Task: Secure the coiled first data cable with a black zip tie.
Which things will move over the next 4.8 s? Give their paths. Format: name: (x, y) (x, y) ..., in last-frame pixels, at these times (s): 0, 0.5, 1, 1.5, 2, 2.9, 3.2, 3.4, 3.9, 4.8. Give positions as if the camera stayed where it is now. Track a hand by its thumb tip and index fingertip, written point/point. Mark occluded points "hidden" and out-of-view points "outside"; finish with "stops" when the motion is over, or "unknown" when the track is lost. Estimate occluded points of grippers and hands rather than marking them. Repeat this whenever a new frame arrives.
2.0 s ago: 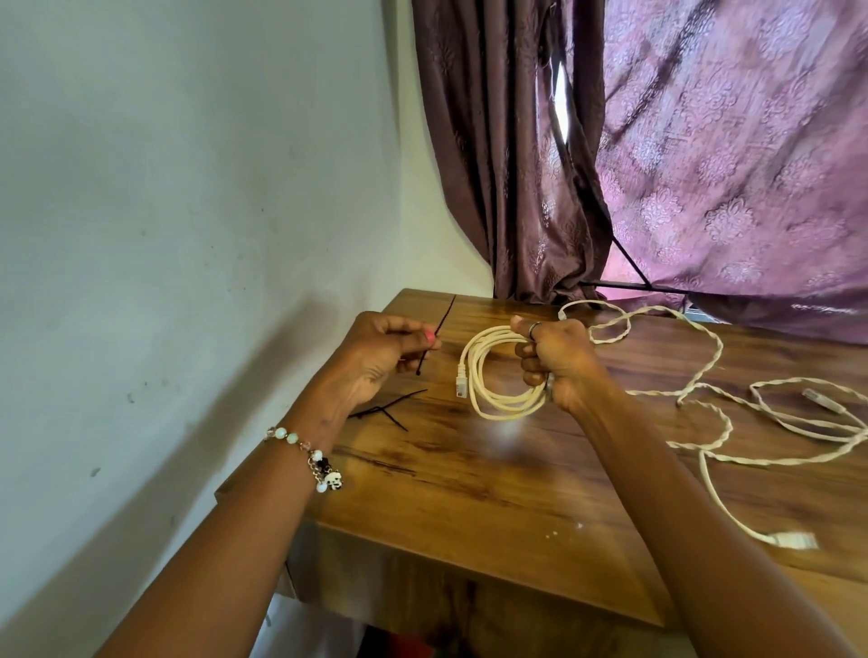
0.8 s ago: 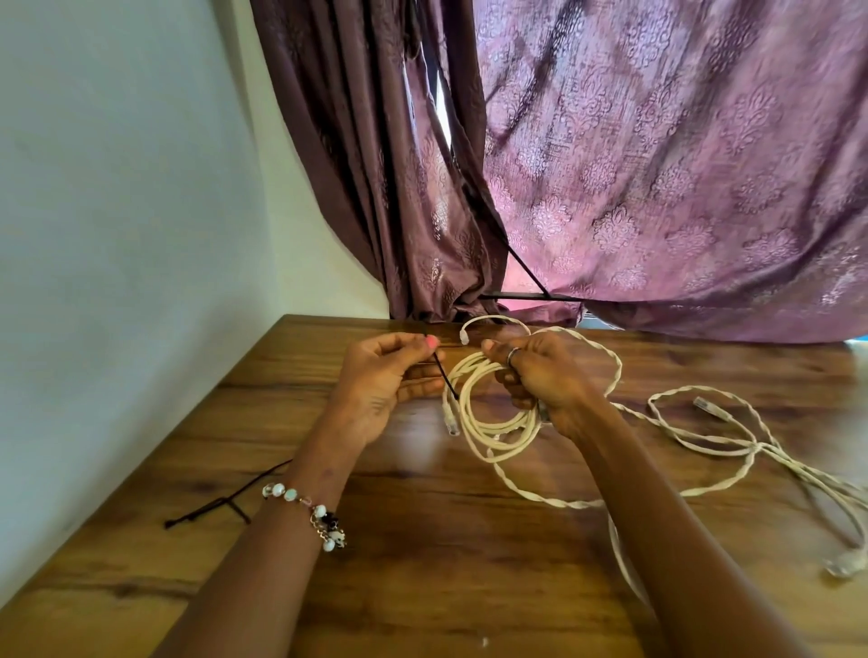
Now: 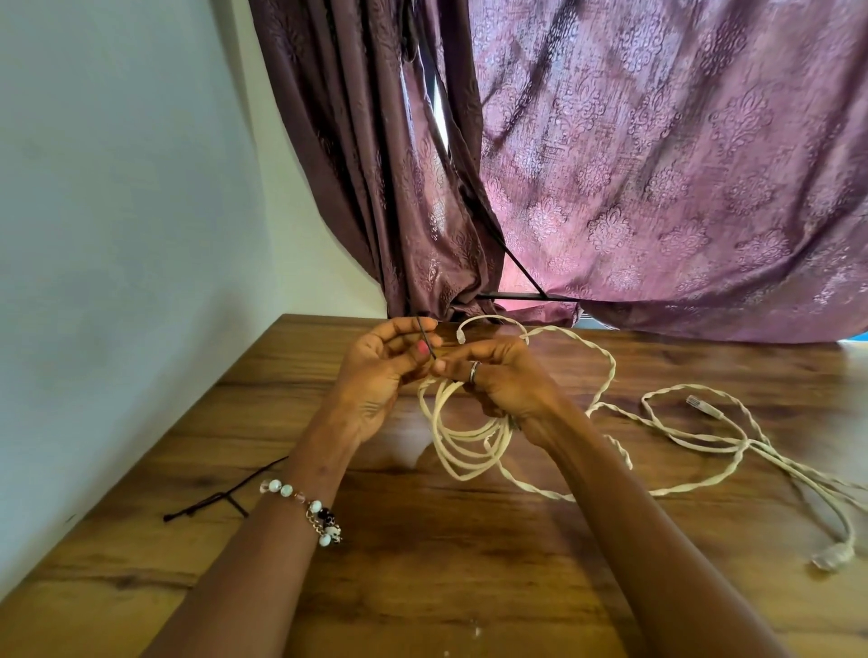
smooth white coiled data cable: (465, 427) (472, 422) (473, 419) (471, 409) (436, 376) (448, 385) (449, 404) (448, 411) (457, 416) (456, 414)
black zip tie: (426, 341) (452, 337) (464, 338) (476, 339) (433, 362) (437, 343) (438, 337) (435, 336) (443, 331) (462, 357)
left hand: (431, 349)/(433, 327) (472, 374)/(471, 351) (472, 367)/(485, 374) (468, 351)/(475, 360) (410, 335)/(415, 342) (442, 335)/(452, 362) (437, 347)/(449, 350) (442, 344)/(447, 345) (449, 339)/(461, 337) (457, 353)/(460, 352)
right hand: (436, 365)/(435, 373) (458, 356)/(451, 362) (464, 347)/(460, 352) (472, 336)/(468, 344) (448, 393)/(449, 401) (455, 368)/(447, 375) (447, 375)/(442, 380) (446, 370)/(445, 370) (482, 364)/(455, 341) (473, 354)/(467, 330)

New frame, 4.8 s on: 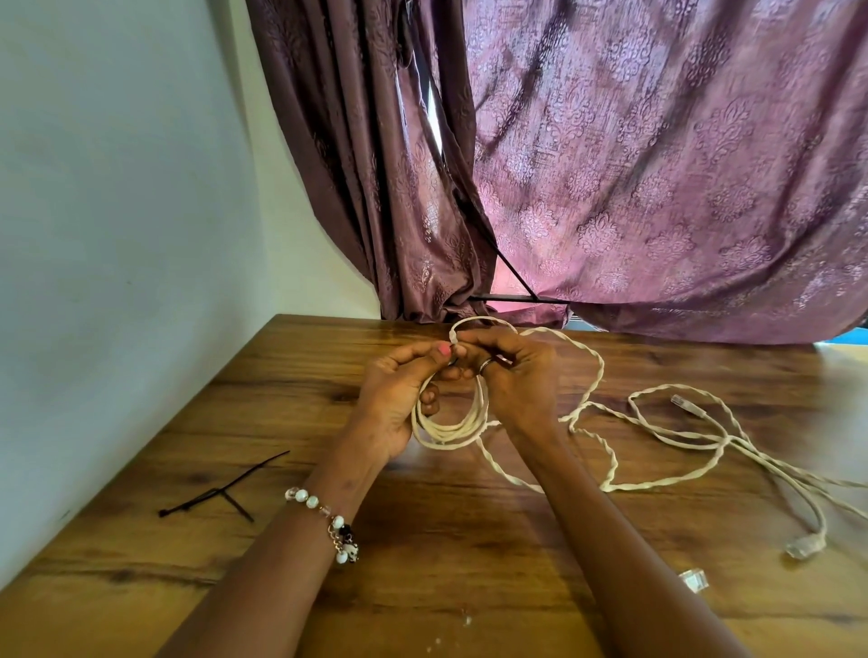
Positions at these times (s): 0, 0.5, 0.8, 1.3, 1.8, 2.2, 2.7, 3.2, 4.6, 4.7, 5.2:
smooth white coiled data cable: (449, 411) (442, 414) (434, 417) (432, 418) (429, 418) (425, 418) (427, 417) (423, 419) (422, 424) (422, 424) (434, 427)
black zip tie: (454, 355) (451, 363) (447, 366) (447, 366) (444, 367) (441, 369) (444, 368) (442, 371) (442, 380) (442, 379) (456, 373)
left hand: (450, 352)/(453, 351) (444, 355)/(451, 356) (439, 358)/(448, 359) (438, 357)/(446, 361) (434, 356)/(444, 365) (435, 356)/(442, 362) (434, 355)/(441, 362) (435, 357)/(439, 364) (438, 360)/(445, 370) (436, 358)/(445, 371) (441, 348)/(459, 366)
right hand: (465, 353)/(460, 329) (464, 359)/(477, 335) (468, 361)/(473, 341) (452, 358)/(463, 336) (452, 358)/(473, 341) (446, 362)/(467, 343) (450, 359)/(469, 345) (445, 364)/(462, 351) (447, 366)/(444, 350) (448, 365)/(439, 350) (471, 358)/(456, 351)

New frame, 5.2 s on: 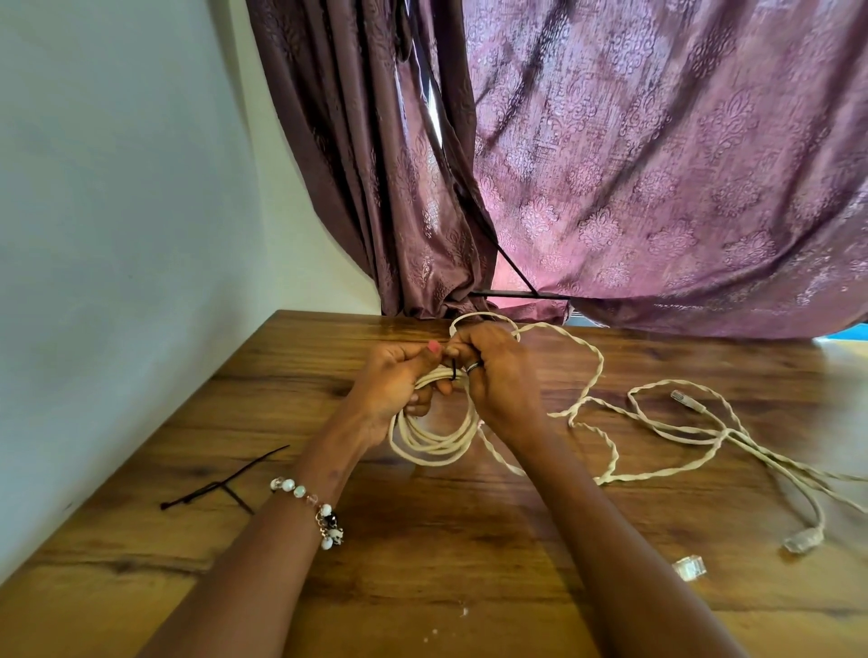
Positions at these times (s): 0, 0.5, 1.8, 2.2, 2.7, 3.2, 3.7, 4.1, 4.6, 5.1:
smooth white coiled data cable: (433, 422) (443, 429) (436, 417) (443, 420) (451, 411) (463, 418) (461, 415) (437, 388) (829, 416) outside
black zip tie: (454, 368) hidden (444, 338) (456, 352) (472, 342) (482, 353) (466, 342) (436, 336) outside outside
left hand: (440, 343)/(458, 361) (459, 354)/(464, 345) (440, 349)/(449, 356) (456, 358)/(460, 359) (461, 355)/(463, 349) (476, 357)/(473, 368) (459, 360)/(458, 351) (411, 306)/(410, 294) (604, 308)/(639, 333) outside
right hand: (470, 354)/(455, 346) (464, 361)/(467, 346) (452, 358)/(449, 335) (464, 352)/(455, 345) (481, 354)/(464, 343) (492, 354)/(481, 344) (468, 341)/(462, 339) (459, 351)/(451, 345) (796, 357)/(776, 368) outside

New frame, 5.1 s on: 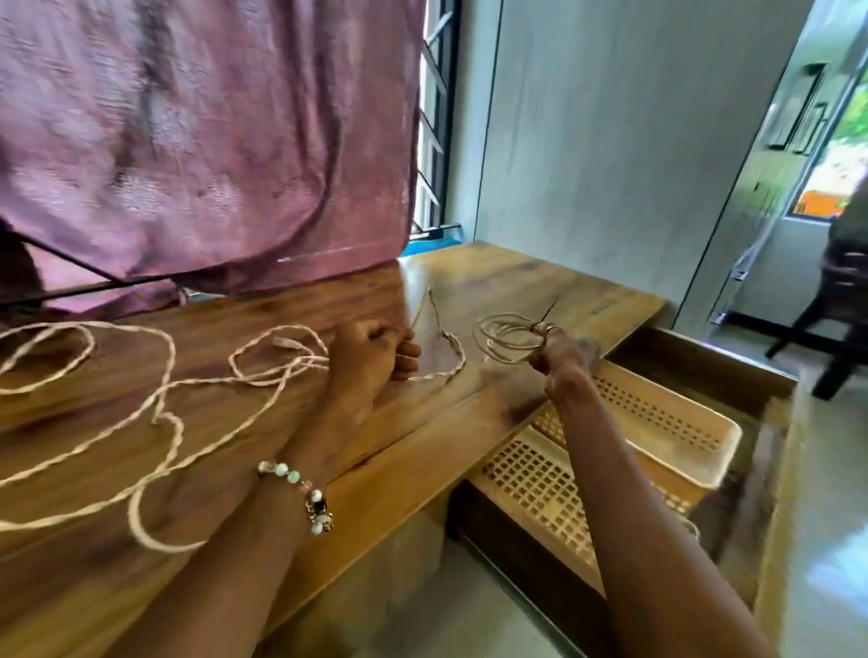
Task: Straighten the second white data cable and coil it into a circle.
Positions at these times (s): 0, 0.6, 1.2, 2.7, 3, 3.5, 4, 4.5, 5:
black zip tie: (547, 315) (542, 331) (537, 351) hidden hidden hidden hidden hidden hidden
twisted white data cable: (149, 373) (149, 373) (198, 386) outside outside outside outside outside (25, 391)
left hand: (398, 328)/(413, 339) (413, 341)/(423, 351) (161, 354)/(171, 362) outside outside outside outside outside outside
right hand: (534, 319)/(536, 333) (557, 308)/(560, 340) (232, 402)/(245, 383) (73, 414)/(80, 369) (82, 408)/(76, 381) outside outside outside outside

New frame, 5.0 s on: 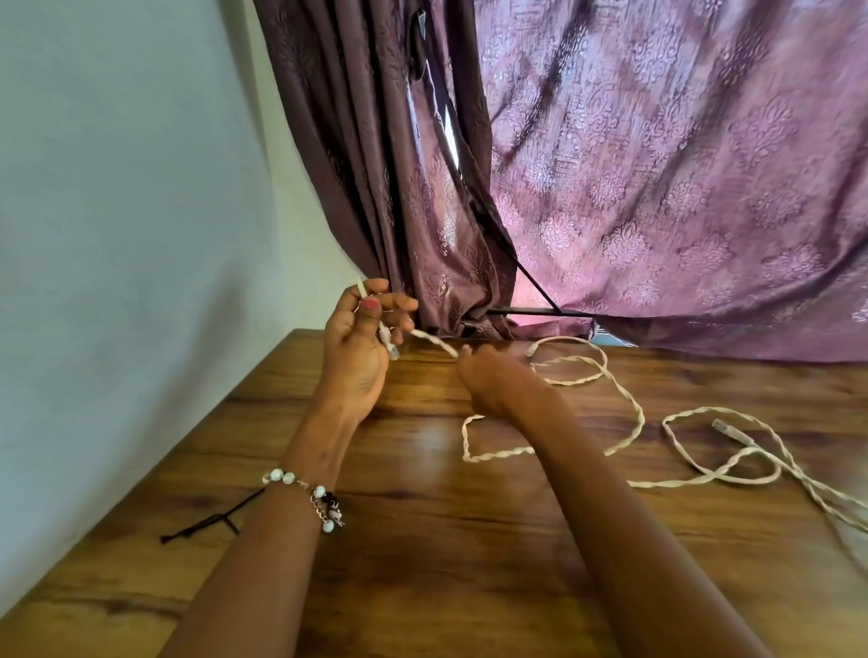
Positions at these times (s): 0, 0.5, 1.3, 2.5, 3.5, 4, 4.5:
twisted white data cable: (513, 387) (524, 400) (471, 375) (454, 390) (395, 373) (446, 376) (425, 369)
left hand: (376, 294)/(388, 290) (442, 347)/(461, 361) (355, 304)/(384, 323) (449, 362)/(439, 389) (352, 304)/(376, 324) (433, 324)/(452, 380) (410, 326)/(402, 357)
right hand: (481, 382)/(466, 352) (460, 364)/(452, 354) (504, 396)/(451, 367) (436, 365)/(460, 352) (415, 399)/(412, 391) (446, 372)/(470, 335) (433, 381)/(448, 376)

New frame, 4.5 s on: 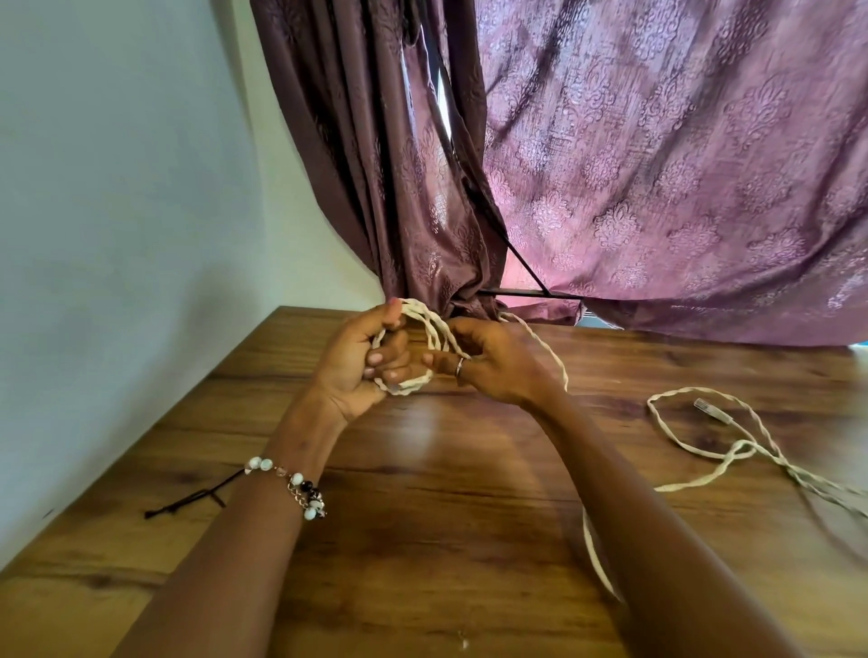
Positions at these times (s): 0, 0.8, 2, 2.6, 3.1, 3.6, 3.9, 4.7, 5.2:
twisted white data cable: (418, 345) (384, 340) (459, 355) (363, 340) (443, 373) (438, 361) (432, 368) (436, 370) (424, 366)
left hand: (403, 301)/(395, 331) (346, 288)/(349, 316) (436, 302)/(453, 337) (324, 281)/(344, 303) (438, 318)/(454, 361) (406, 302)/(420, 341) (419, 319)/(408, 347) (433, 323)/(444, 352) (406, 321)/(410, 347)
right hand: (425, 357)/(440, 353) (467, 359)/(487, 371) (482, 322)/(489, 316) (418, 411)/(411, 399) (431, 336)/(436, 325) (465, 302)/(447, 320) (430, 337)/(419, 339) (449, 323)/(433, 342) (440, 351)/(419, 328)

